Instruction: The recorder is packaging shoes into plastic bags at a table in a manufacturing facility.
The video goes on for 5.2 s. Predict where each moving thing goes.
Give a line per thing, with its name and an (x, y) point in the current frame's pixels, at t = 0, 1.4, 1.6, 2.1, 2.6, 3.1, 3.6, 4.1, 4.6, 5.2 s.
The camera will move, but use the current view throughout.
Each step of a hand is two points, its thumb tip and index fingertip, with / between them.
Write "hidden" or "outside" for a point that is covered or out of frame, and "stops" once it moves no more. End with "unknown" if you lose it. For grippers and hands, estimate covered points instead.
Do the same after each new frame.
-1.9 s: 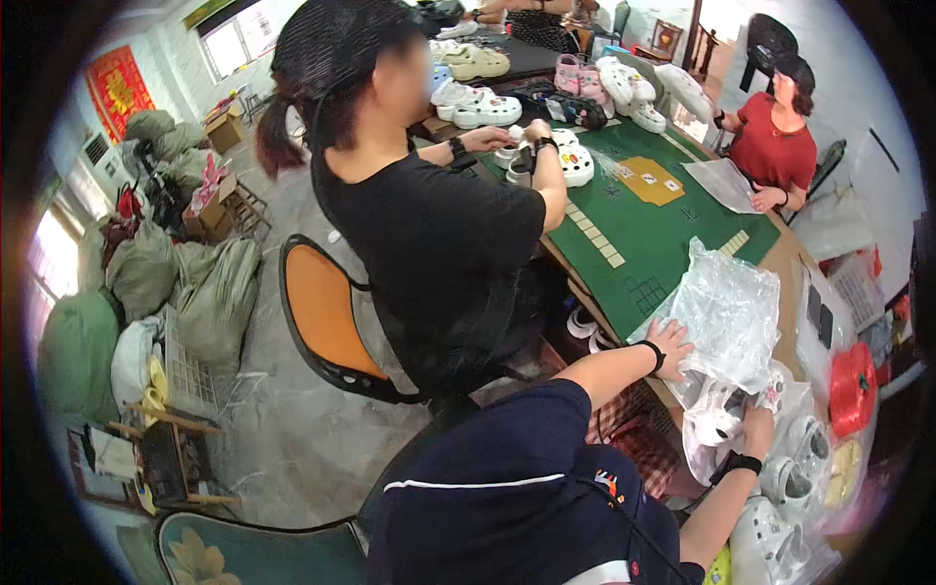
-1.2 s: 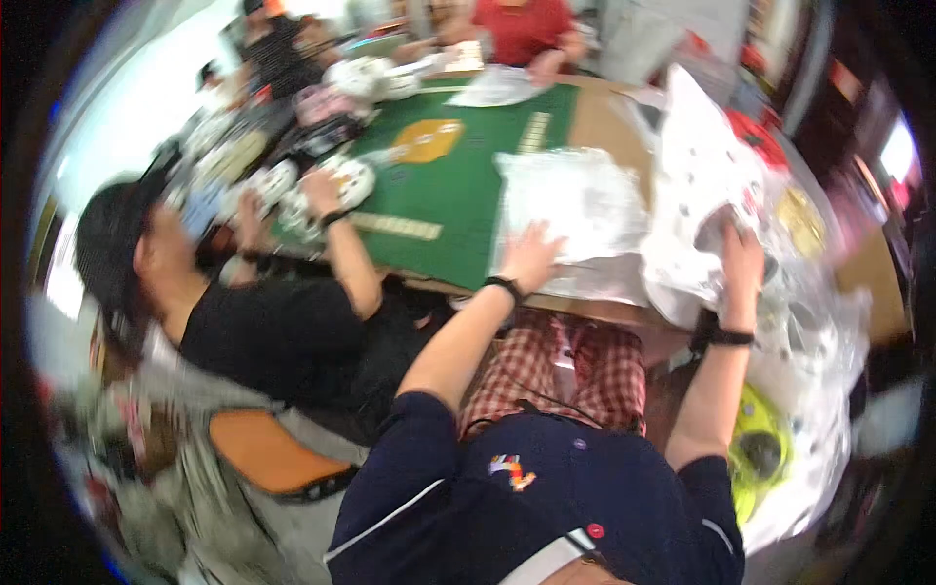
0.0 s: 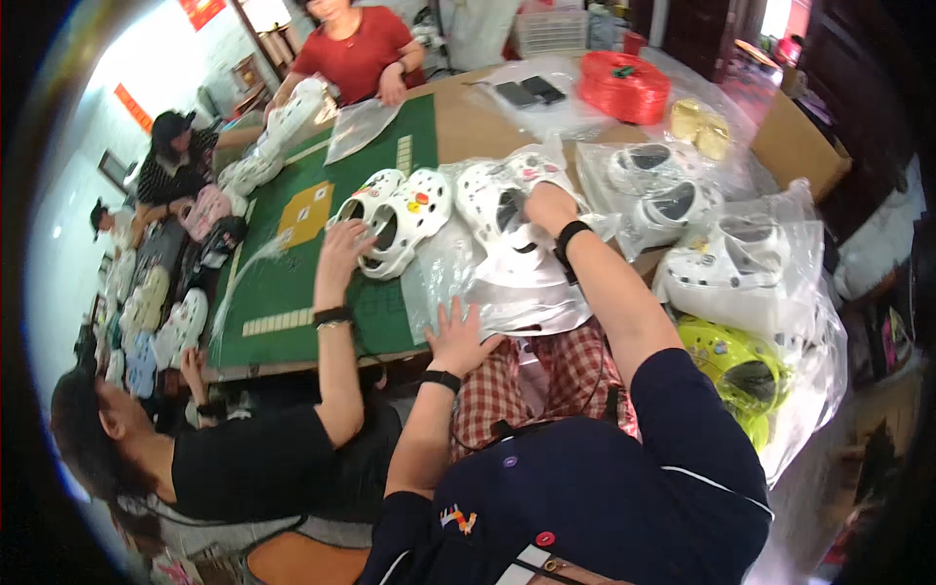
bagged pair of white clogs: (519, 212) (659, 151) (680, 159) stops
pair of white clogs with colorful charms: (392, 219) (392, 219) (392, 219) (394, 218) (404, 216) (503, 245) (525, 258) (564, 234) (563, 338) (558, 329)
clear plastic bag: (468, 278) (468, 278) (468, 278) (468, 278) (468, 278) (468, 278) (468, 278) (488, 266) (503, 255) (511, 269)
right hand: (533, 204)/(537, 205) (684, 148)/(690, 143) (601, 98)/(621, 88) (353, 229)/(365, 215) (390, 216)/(394, 217) (516, 242)/(518, 243) (521, 264)/(533, 258) (596, 250)/(598, 243) (595, 343)/(581, 323) (573, 337)/(584, 332)

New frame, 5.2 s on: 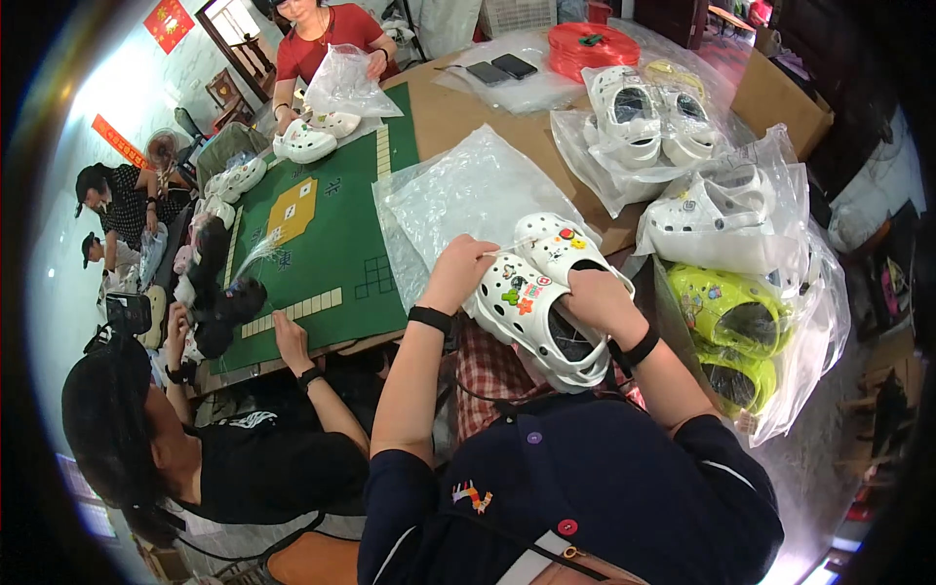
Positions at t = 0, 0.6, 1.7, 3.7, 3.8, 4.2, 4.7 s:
pair of white clogs with colorful charms: (548, 292) (545, 275) (523, 263) (516, 239) (516, 239) (513, 229) (470, 213)
clear plastic bag: (475, 205) (499, 190) (468, 199) (487, 192) stops
left hand: (491, 259)/(493, 249) (457, 260)/(446, 249) (565, 220)/(553, 199) (478, 279)/(470, 268) (477, 281)/(467, 269) (477, 292)/(471, 292) (479, 291)/(472, 285)
right hand: (564, 298)/(575, 294) (566, 280)/(577, 275) (524, 262)/(531, 269) (550, 320)/(563, 299) (545, 320)/(557, 301) (515, 286)/(510, 283) (567, 290)/(566, 282)

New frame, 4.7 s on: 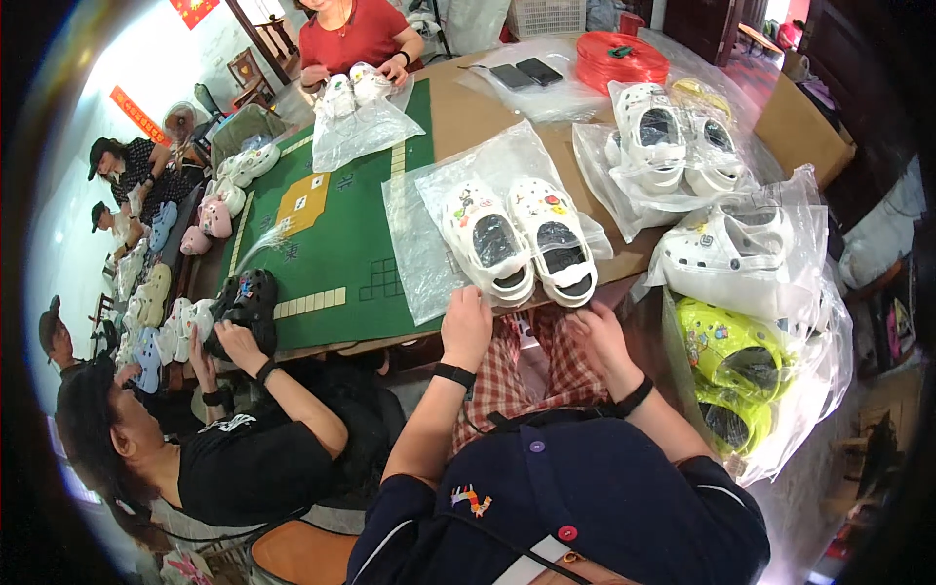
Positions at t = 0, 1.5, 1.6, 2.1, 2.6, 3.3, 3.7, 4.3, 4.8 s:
pair of white clogs with colorful charms: (521, 240) (521, 240) (521, 240) (480, 219) (481, 212) (478, 212) (493, 203) (489, 205) (488, 197)
clear plastic bag: (503, 205) (491, 222) (487, 227) (480, 229) (488, 225) (484, 226) (501, 220) (495, 222) (491, 216)
left hand: (484, 303)/(478, 297) (525, 293)/(506, 255) (498, 298)/(468, 264) (459, 296)/(463, 281) (479, 295)/(451, 266) (589, 257)/(583, 258) (562, 281)/(568, 250) (460, 295)/(442, 266) (453, 278)/(455, 251)
right hand: (574, 311)/(573, 301) (600, 270)/(605, 262) (574, 283)/(574, 274) (476, 287)/(482, 271) (510, 266)/(504, 238) (526, 298)/(523, 276) (509, 294)/(511, 276) (542, 227)/(560, 211) (527, 211)/(536, 218)

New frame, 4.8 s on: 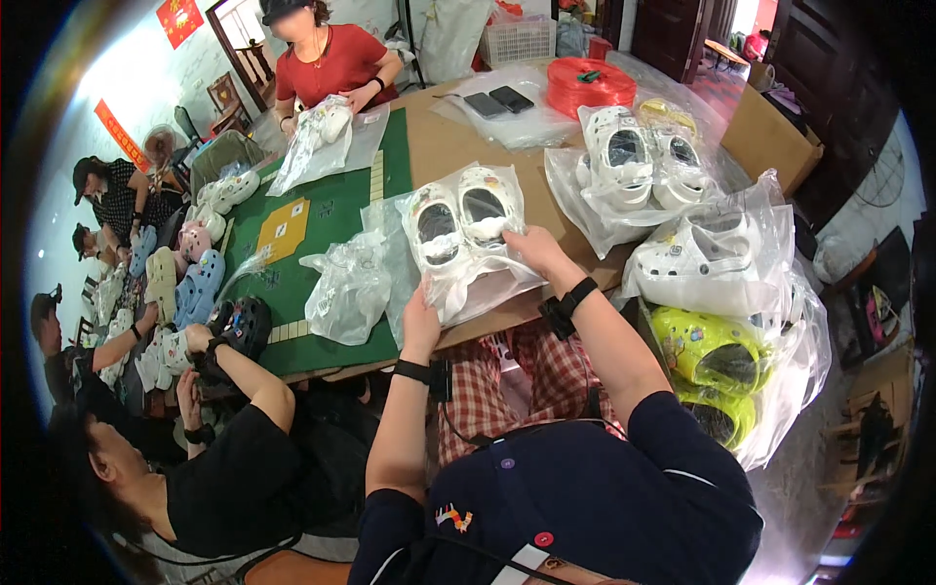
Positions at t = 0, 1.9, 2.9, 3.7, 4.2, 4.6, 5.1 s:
pair of white clogs with colorful charms: (464, 222) (564, 152) stops
clear plastic bag: (468, 240) (565, 166) stops
plastic bag with slipper outline print: (350, 285) (466, 316) (475, 273) (480, 284) (470, 263) (434, 235) (447, 249)
left hand: (432, 302)/(433, 275) (390, 312)/(366, 308) (414, 242)/(377, 220) (484, 349)/(461, 299) (408, 278)/(409, 281) (376, 255)/(375, 261) (377, 252)/(372, 264)
right hand: (502, 234)/(510, 241) (505, 294)/(497, 293) (544, 333)/(539, 336) (510, 184)/(520, 182) (524, 155)/(517, 157) (502, 267)/(525, 222) (544, 258)/(551, 252)

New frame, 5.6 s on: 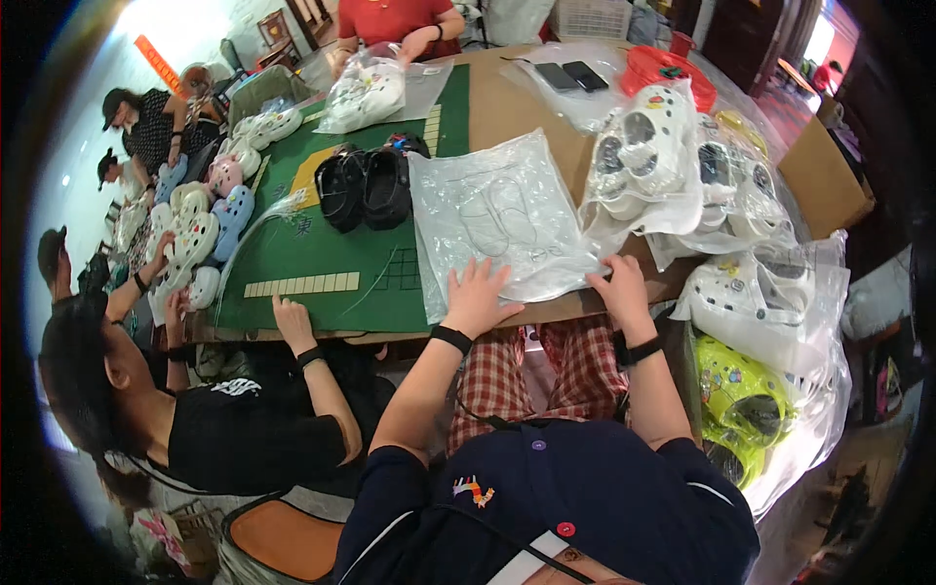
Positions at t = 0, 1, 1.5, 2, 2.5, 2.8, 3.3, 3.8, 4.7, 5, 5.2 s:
plastic bag with slipper outline print: (500, 222) (506, 219) (506, 219) (506, 219) (481, 203) (491, 205) (499, 207) (521, 195) (512, 211) (509, 214) (524, 205)
pair of black clogs with charms: (369, 183) (374, 178) (370, 181) (450, 180) (559, 274) (566, 279) (567, 347) (559, 330) (569, 313) (559, 302) (560, 290)
left hand: (519, 307)/(506, 265) (507, 299)/(500, 279) (518, 302)/(509, 278) (511, 302)/(509, 293) (492, 293)/(489, 272) (493, 292)/(492, 271) (497, 250)/(495, 247) (500, 267)/(503, 250) (511, 291)/(521, 264) (542, 300)/(558, 271) (501, 285)/(503, 257)
right hand: (593, 273)/(607, 262) (347, 182)/(378, 170) (364, 175)/(378, 178) (496, 183)/(488, 170) (572, 291)/(587, 276) (581, 294)/(594, 280) (593, 358)/(582, 320) (577, 340)/(589, 318) (578, 324)/(594, 315) (569, 312)/(582, 301) (580, 303)/(586, 285)

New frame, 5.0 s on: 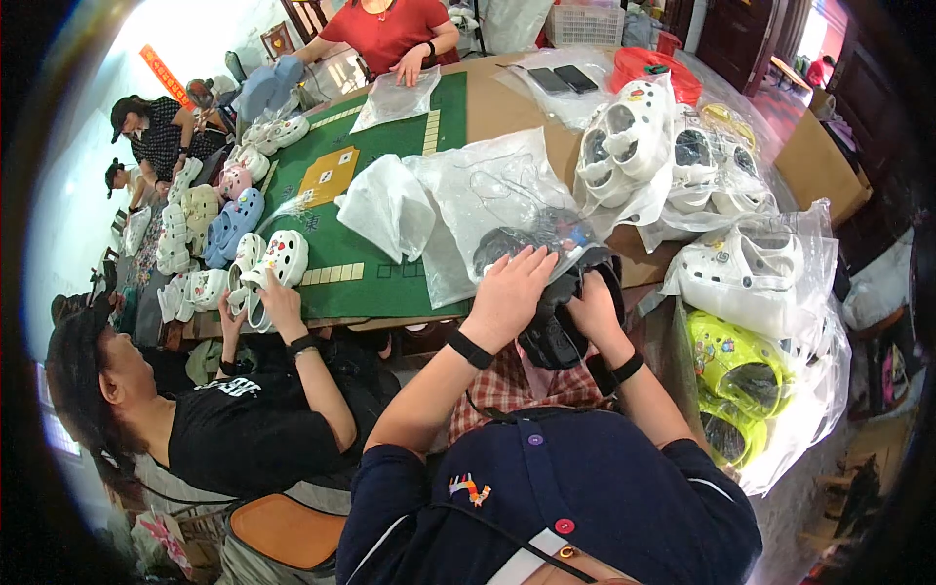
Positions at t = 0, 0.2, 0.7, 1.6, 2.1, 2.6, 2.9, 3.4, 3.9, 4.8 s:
plastic bag with slipper outline print: (500, 202) (514, 193) (499, 197) (470, 206) (474, 204) (479, 208) (516, 202) (517, 203) (510, 169) (507, 184)
pair of black clogs with charms: (551, 285) (552, 273) (550, 281) (542, 287) (539, 284) (532, 275) (529, 255) (529, 244) (516, 216) (524, 206)
left hand: (534, 280)/(548, 253) (494, 268)/(495, 240) (510, 265)/(500, 256) (564, 231)/(551, 223) (572, 221)/(563, 219) (590, 237)/(584, 238) (604, 268)/(600, 260) (582, 278)/(582, 272) (477, 267)/(461, 245) (482, 284)/(471, 273)
right hand: (563, 296)/(574, 285) (572, 286)/(577, 270) (557, 283)/(569, 271) (539, 292)/(549, 274) (538, 287)/(545, 275) (533, 288)/(532, 266) (530, 282)/(529, 257) (541, 264)/(541, 248) (540, 237)/(538, 215) (555, 216)/(558, 201)

